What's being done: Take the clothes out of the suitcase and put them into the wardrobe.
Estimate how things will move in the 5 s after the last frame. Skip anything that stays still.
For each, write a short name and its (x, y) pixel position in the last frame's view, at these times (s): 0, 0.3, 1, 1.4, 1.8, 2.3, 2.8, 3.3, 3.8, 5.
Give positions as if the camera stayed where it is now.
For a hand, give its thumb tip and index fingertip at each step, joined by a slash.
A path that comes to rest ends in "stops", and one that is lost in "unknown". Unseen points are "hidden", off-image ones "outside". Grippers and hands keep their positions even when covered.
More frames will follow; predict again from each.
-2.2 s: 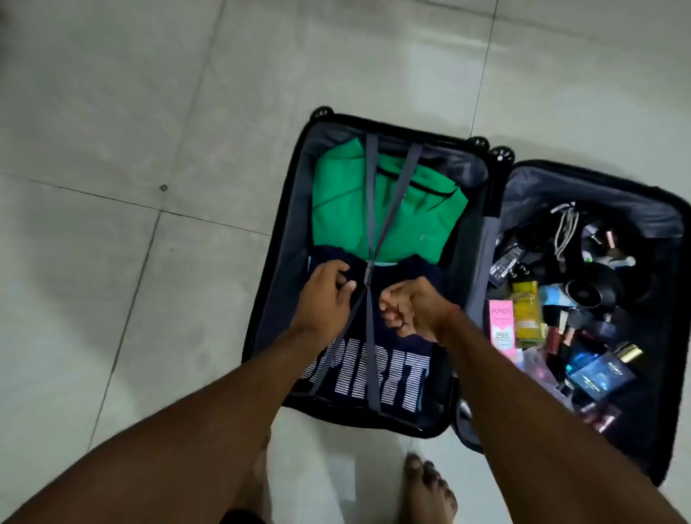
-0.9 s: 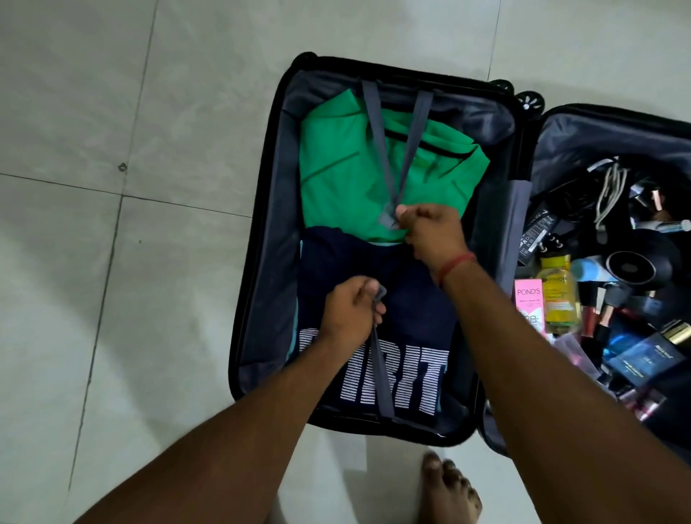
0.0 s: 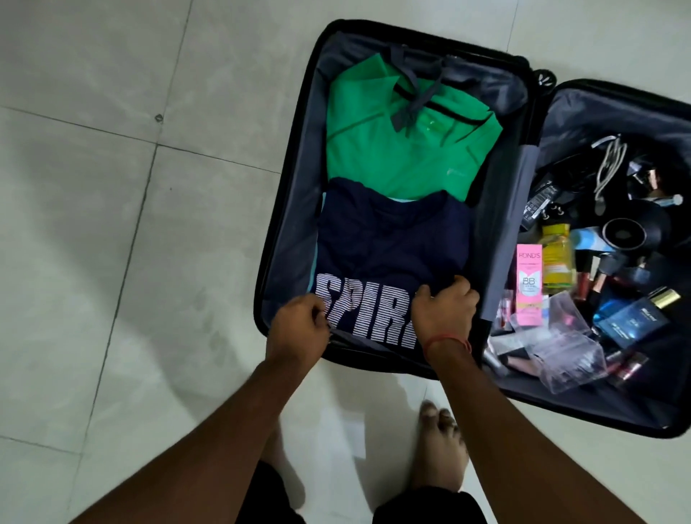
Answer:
folded navy SPIRIT shirt stacked on a teal garment: (389, 268) (390, 271) (388, 270) (450, 222) hidden hidden hidden hidden hidden hidden
gray suitcase strap with buckle socket: (365, 340) (355, 374) stops
left hand: (316, 314)/(321, 316) (350, 256)/(315, 252) (363, 269)/(348, 238) (371, 210)/(361, 178) unknown
right hand: (424, 289)/(455, 280) (430, 266)/(455, 276) (414, 277)/(425, 255) (536, 227)/(539, 178) unknown

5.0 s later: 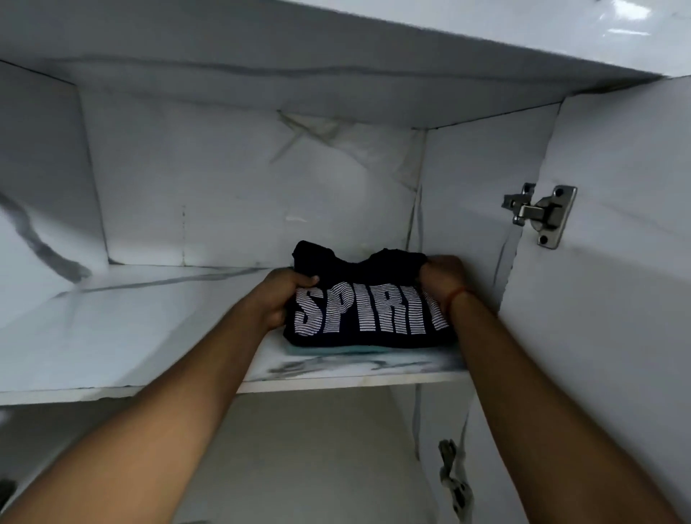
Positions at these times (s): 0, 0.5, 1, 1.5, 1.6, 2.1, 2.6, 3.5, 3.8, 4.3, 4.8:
left hand: (319, 286)/(327, 282) (289, 300)/(275, 276) (290, 305)/(278, 286) (253, 313)/(254, 308) (219, 338)/(227, 336) unknown
right hand: (420, 275)/(410, 273) (335, 310)/(353, 278) (335, 303)/(353, 276) (327, 318)/(317, 315) (292, 338)/(286, 346) unknown

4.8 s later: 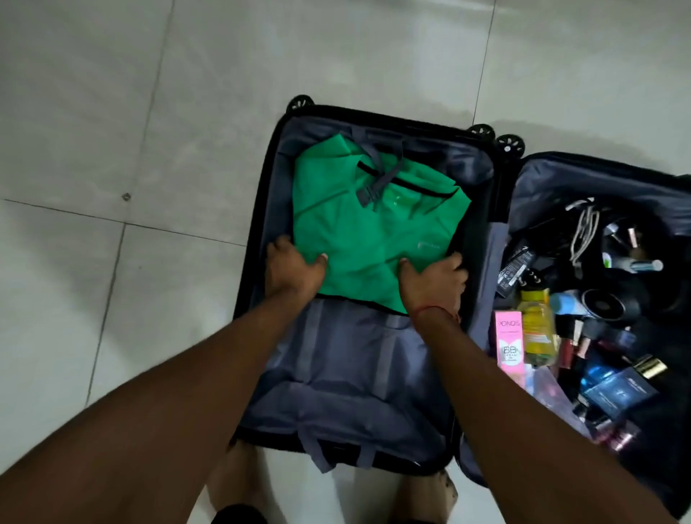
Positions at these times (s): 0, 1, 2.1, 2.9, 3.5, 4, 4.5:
folded green shirt stacked on a black garment: (375, 227) (365, 273) (431, 287) hidden hidden hidden hidden
left hand: (323, 256)/(292, 242) (302, 234)/(323, 245) (325, 244)/(318, 207) unknown
right hand: (405, 260)/(454, 259) (399, 267)/(432, 270) (618, 326)/(547, 261) unknown

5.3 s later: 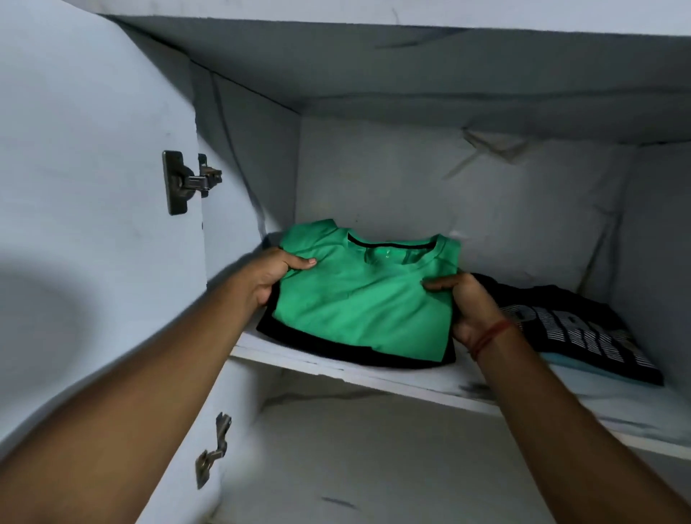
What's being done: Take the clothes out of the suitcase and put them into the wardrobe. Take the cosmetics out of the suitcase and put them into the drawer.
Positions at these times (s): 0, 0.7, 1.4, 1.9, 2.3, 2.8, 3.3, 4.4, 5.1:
folded green shirt stacked on a black garment: (365, 295) (355, 303) (340, 285) (333, 288) (351, 313) hidden hidden hidden hidden
left hand: (320, 267)/(321, 260) (325, 310)/(313, 285) (310, 305)/(290, 295) (297, 301)/(281, 303) (224, 417)/(231, 408) unknown
right hand: (423, 291)/(413, 267) (364, 319)/(367, 282) (336, 306)/(344, 277) (354, 301)/(360, 284) (329, 364)/(331, 395) unknown

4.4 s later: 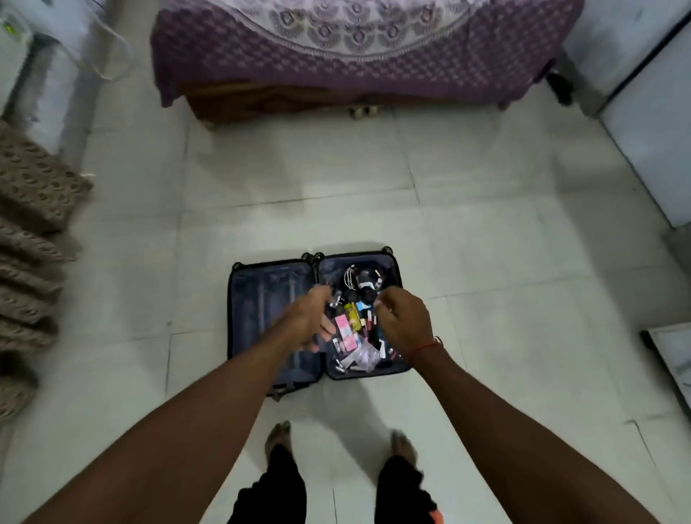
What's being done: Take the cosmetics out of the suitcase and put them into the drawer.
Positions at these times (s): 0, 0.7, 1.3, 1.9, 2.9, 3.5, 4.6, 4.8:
clear plastic lipstick organizer: (365, 355) (365, 355) (364, 345) (376, 396) (372, 407) stops
clear-cased lipstick: hidden (338, 366) (338, 366) (338, 366) (338, 366) (338, 366) (328, 342) (321, 345)
left hand: (331, 292)/(334, 314) (342, 362)/(346, 361) (345, 358)/(343, 356) (354, 374)/(347, 374) (341, 356)/(345, 357) (329, 336)/(326, 349) (330, 331)/(332, 336) (334, 332)/(331, 338)
right hand: (377, 302)/(380, 310) (363, 358)/(361, 345) (368, 354)/(362, 349) (383, 390)/(387, 393) (361, 364)/(361, 365) (335, 355)/(341, 354) stops

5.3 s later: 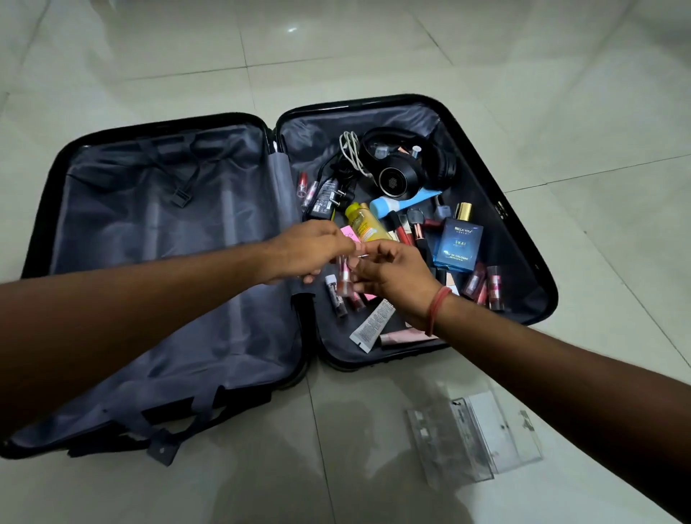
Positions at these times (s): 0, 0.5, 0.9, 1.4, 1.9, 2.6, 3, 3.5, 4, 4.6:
clear-cased lipstick: (344, 276) (305, 262) (313, 230) hidden hidden (324, 237) (384, 307) (405, 372) (409, 370) (422, 380)
white-capped lipstick: (336, 295) (334, 287) (330, 272) (326, 266) (317, 269) (345, 270) (400, 340) (436, 394) (440, 387) (453, 416)
red lipstick in a clear tube: (355, 298) (355, 298) (355, 298) (355, 298) (372, 290) (404, 275) (478, 382) (473, 404) (464, 397) hidden
left hand: (353, 246)/(345, 253) (322, 243)/(323, 241) (336, 236)/(327, 242) (343, 238)/(326, 247) (327, 239)/(327, 246) (358, 241)/(343, 253) (421, 317)/(420, 318) (443, 387)/(445, 379) (448, 385)/(454, 372) (464, 400)/(447, 393)
right hand: (352, 269)/(350, 259) (335, 295)/(347, 293) (333, 290)/(343, 299) (355, 264)/(355, 280) (348, 286)/(343, 279) (402, 269)/(399, 256) (481, 391)/(487, 379) (472, 410)/(473, 401) (463, 399)/(462, 377) (458, 421)/(461, 399)

